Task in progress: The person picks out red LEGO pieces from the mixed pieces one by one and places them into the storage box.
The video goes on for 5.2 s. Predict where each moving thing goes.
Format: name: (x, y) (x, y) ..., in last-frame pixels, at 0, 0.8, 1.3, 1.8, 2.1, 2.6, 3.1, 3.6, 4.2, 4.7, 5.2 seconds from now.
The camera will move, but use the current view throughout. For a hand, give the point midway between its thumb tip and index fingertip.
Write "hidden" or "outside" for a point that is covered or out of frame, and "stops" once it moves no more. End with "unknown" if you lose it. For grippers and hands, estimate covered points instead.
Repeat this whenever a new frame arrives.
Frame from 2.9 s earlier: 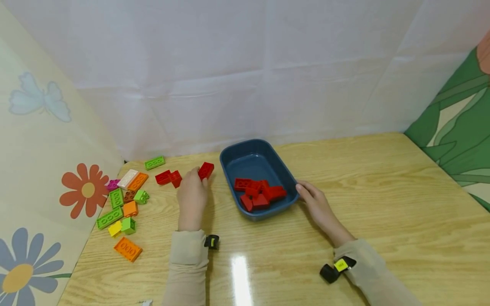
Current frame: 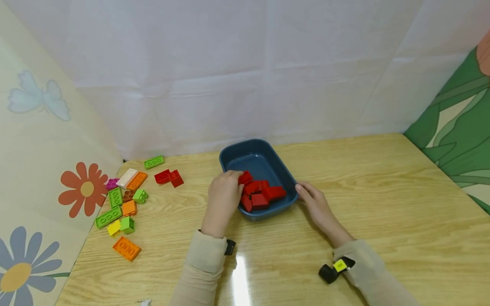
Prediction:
left hand: (253, 179) (254, 179) (260, 175) (261, 176) (249, 171) (228, 168) (212, 169) (200, 169) (193, 174) (195, 176) (195, 178)

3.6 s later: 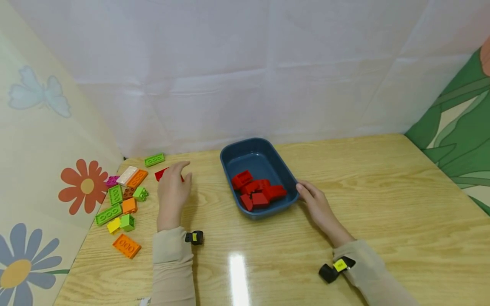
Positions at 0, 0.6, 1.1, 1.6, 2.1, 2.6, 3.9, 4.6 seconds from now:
small red LEGO brick: (177, 177) (177, 177) (182, 179) (183, 180) (184, 182) (185, 178) (204, 166) (223, 164)
left hand: (201, 168) (194, 172) (196, 175) (195, 176) (195, 180) (198, 177) (219, 164) (239, 163)

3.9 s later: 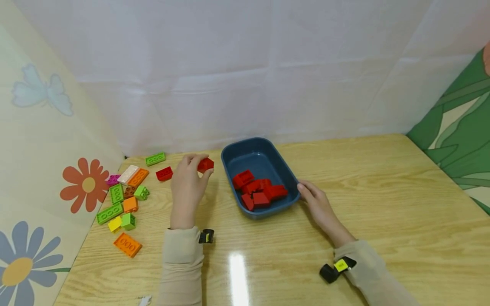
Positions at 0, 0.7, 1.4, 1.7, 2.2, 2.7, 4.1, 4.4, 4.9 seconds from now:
small red LEGO brick: (205, 165) (225, 164) (247, 170) (255, 174) (261, 185) (261, 192) (258, 190) stops
left hand: (221, 164) (240, 163) (262, 169) (270, 173) (276, 185) (277, 194) (276, 182) (276, 177) (233, 161)

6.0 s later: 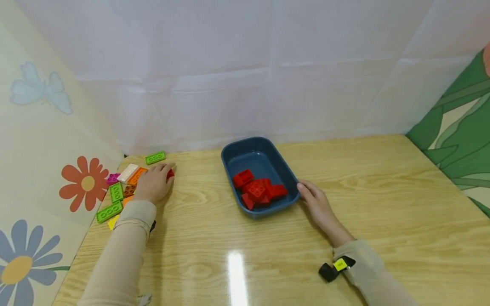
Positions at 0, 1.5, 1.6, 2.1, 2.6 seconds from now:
red LEGO brick: (169, 173) (215, 148) (223, 150) (252, 158) (263, 170)
left hand: (184, 170) (229, 147) (237, 148) (266, 156) (275, 168)

